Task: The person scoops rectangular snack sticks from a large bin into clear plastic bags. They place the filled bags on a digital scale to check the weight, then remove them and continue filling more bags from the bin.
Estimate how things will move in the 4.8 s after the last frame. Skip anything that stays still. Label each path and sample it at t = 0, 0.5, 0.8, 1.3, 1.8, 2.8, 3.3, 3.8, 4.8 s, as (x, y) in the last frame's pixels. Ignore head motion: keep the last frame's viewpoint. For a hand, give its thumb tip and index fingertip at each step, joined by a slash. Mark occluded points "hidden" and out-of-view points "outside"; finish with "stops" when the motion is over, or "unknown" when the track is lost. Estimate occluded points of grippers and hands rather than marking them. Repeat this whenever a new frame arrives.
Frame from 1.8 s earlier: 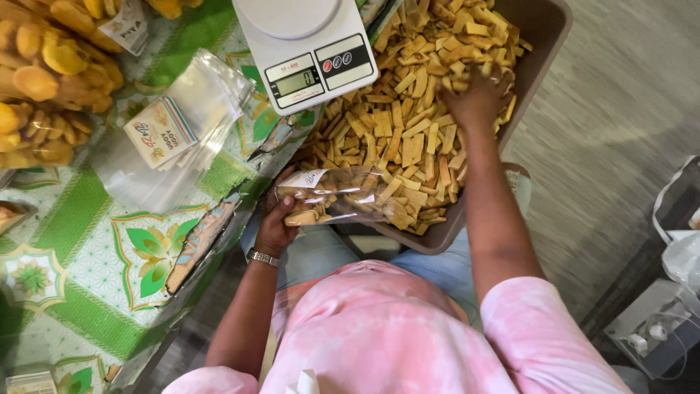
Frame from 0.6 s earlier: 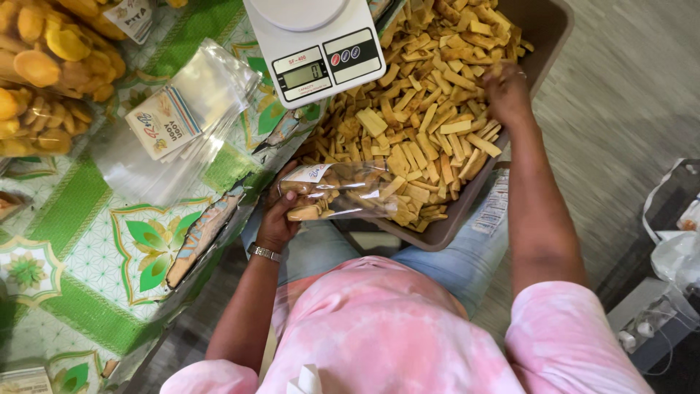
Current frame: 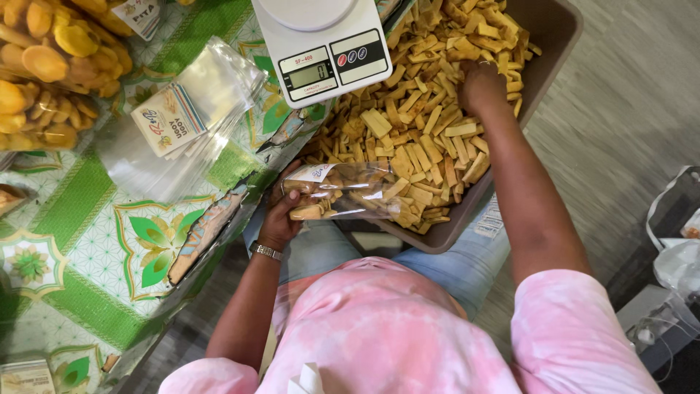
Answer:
handful of yellow snack sticks: hidden hidden hidden (582, 104) (498, 109) (379, 112) (399, 111) (396, 101) (423, 91)
right hand: (466, 88)/(465, 66) (449, 80)/(457, 59) (425, 82)/(426, 62) (586, 87)/(585, 88) (485, 117)/(485, 105) (374, 122)/(384, 101) (389, 123)/(398, 105) (388, 108)/(395, 95) (412, 111)/(421, 85)

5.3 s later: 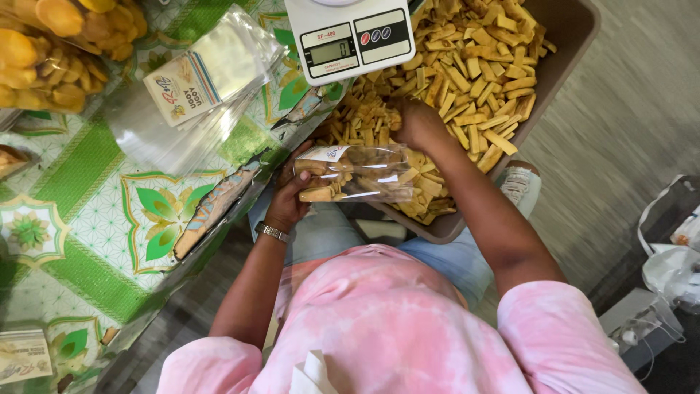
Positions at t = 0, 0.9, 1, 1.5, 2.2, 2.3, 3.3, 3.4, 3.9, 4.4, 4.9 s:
clear labeled plastic bag of snack sticks: (352, 174) (358, 162) (357, 159) (363, 159) (360, 160) (367, 166) (392, 192) (392, 194) (394, 193) (395, 199) (399, 196)
handful of yellow snack sticks: (387, 117) (443, 117) (451, 128) (452, 145) (453, 137) (432, 155) (418, 196) (416, 195) hidden hidden hidden
left hand: (308, 171)/(311, 144) (302, 160)/(310, 140) (301, 158)/(310, 138) (309, 160)/(311, 136) (308, 161)/(310, 137) (316, 163)/(317, 138) (343, 168)/(361, 149) (351, 175)/(362, 149) (353, 170)/(369, 153) (358, 172)/(372, 154) (365, 172)/(382, 157)
right hand: (396, 135)/(391, 100) (429, 136)/(440, 106) (435, 149)/(447, 119) (438, 163)/(445, 136) (439, 160)/(448, 129) (427, 175)/(432, 143) (412, 202)/(406, 173) (408, 203)/(405, 178) (420, 190)/(418, 173) (405, 203)/(407, 194) (412, 193)/(410, 184)

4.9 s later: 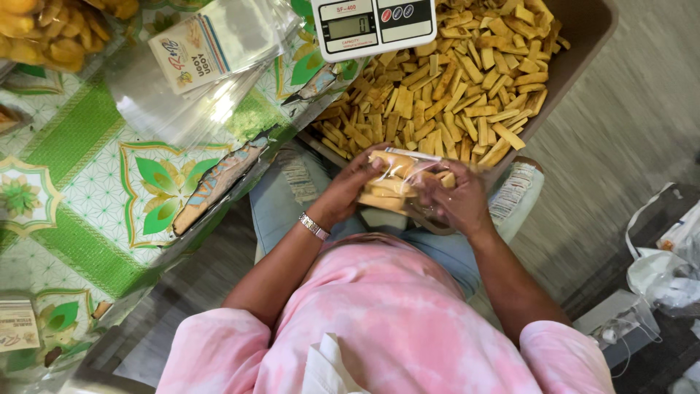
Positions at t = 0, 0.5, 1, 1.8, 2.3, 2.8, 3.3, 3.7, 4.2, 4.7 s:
clear labeled plastic bag of snack sticks: (407, 184) (406, 184) (403, 179) (402, 183) (403, 186) (384, 159) (358, 155) (381, 155) (397, 182) (399, 183)
single yellow snack stick: hidden hidden hidden hidden hidden hidden (422, 134) (449, 162) hidden hidden
left hand: (376, 158)/(390, 144) (371, 144)/(394, 144) (372, 151)/(381, 128) (366, 140)/(390, 141) (376, 150)/(390, 140) (345, 148)/(353, 135) (292, 132)/(344, 126) (313, 136)/(340, 114) (360, 198)/(368, 131) (358, 206)/(368, 131)
right hand: (421, 182)/(418, 172) (405, 208)/(408, 191) (429, 196)/(423, 171) (419, 199)/(417, 178) (418, 187)/(414, 178) (461, 161)/(453, 155) (435, 139)/(425, 128) (470, 167)/(463, 151) (413, 189)/(406, 173) (423, 210)/(427, 189)

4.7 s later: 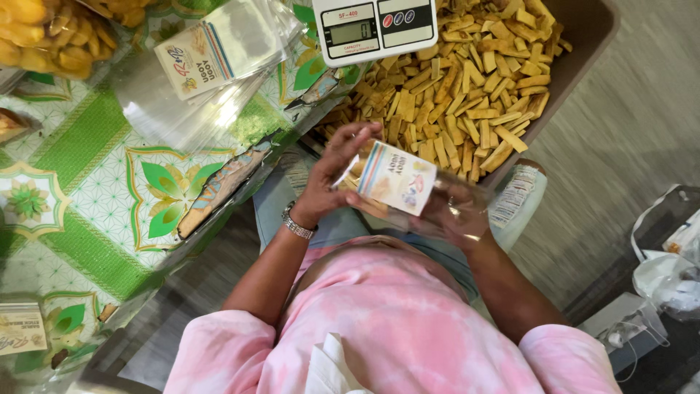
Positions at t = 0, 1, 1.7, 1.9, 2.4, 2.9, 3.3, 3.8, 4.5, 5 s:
left hand: (364, 209)/(375, 134) (376, 190)/(380, 145) (359, 146)/(382, 129) (371, 146)/(387, 126) (357, 130)/(386, 141) (376, 146)/(400, 157) (362, 134)/(404, 156) (380, 144)/(409, 164) (384, 153)/(395, 152) (374, 189)/(378, 122)
right hand: (428, 214)/(432, 193) (418, 203)/(417, 180) (415, 190)/(409, 178) (409, 194)/(408, 174) (411, 184)/(404, 189) (412, 182)/(409, 182) (412, 202)/(411, 193) (406, 216)/(395, 199) (405, 202)/(407, 208) (450, 160)/(427, 167)

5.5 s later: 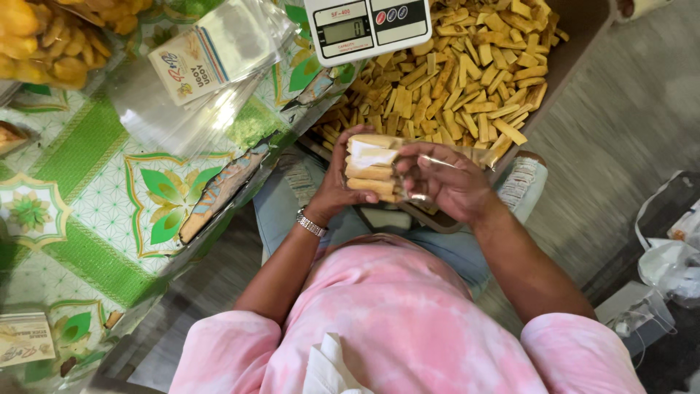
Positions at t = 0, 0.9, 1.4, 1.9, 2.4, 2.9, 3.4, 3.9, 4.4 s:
clear labeled plastic bag of snack sticks: (399, 170) (377, 150) (369, 159) (397, 169) (400, 189) (405, 204) (362, 161) (394, 165) (391, 167)
single yellow snack stick: hidden hidden (448, 139) (439, 170) (408, 186) hidden hidden hidden hidden
single yellow snack stick: hidden hidden hidden hidden hidden hidden hidden (473, 160) (451, 159)
left hand: (376, 201)/(361, 126) (329, 174)/(314, 106) (280, 160)/(305, 105) (360, 194)/(336, 115) (371, 217)/(355, 133) (382, 229)/(376, 151) (304, 166)/(316, 122) (365, 197)/(337, 115) (339, 162)/(337, 118)
right hand: (426, 161)/(409, 155) (491, 139)/(486, 141) (447, 147)/(450, 128) (468, 172)/(453, 160) (439, 188)/(427, 177) (414, 197)/(417, 192) (476, 136)/(480, 123) (497, 163)/(492, 152) (467, 175)/(462, 160)

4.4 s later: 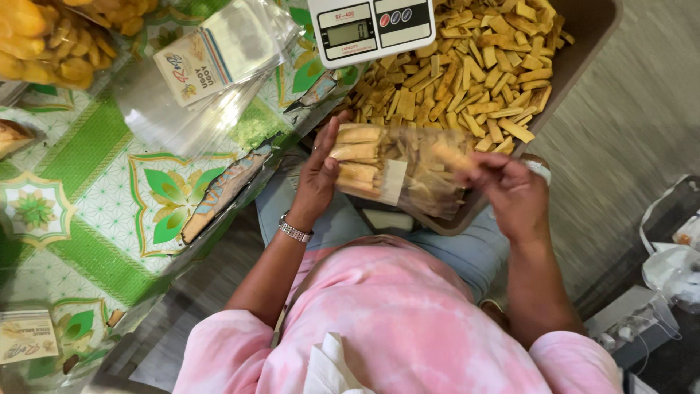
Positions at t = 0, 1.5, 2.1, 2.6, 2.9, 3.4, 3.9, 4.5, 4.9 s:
clear labeled plastic bag of snack sticks: (394, 166) (385, 162) (383, 153) (404, 177) (407, 184) (394, 172) (401, 167) (402, 151) (405, 175)
single yellow snack stick: hidden hidden (493, 123) (417, 187) (400, 182) hidden hidden hidden hidden
left hand: (341, 161)/(339, 117) (313, 148)/(332, 120) (345, 167)/(324, 118) (382, 196)/(360, 120) (388, 204)/(371, 124) (377, 172)/(366, 122) (355, 132)/(400, 141) (338, 131)/(357, 122) (369, 149)/(377, 134)
right hand: (470, 175)/(466, 160) (505, 162)/(486, 165) (489, 134)/(502, 121) (446, 191)/(428, 176) (428, 185)/(418, 173) (426, 187)/(425, 169) (392, 201)/(416, 128) (503, 144)/(500, 126) (398, 202)/(409, 189)

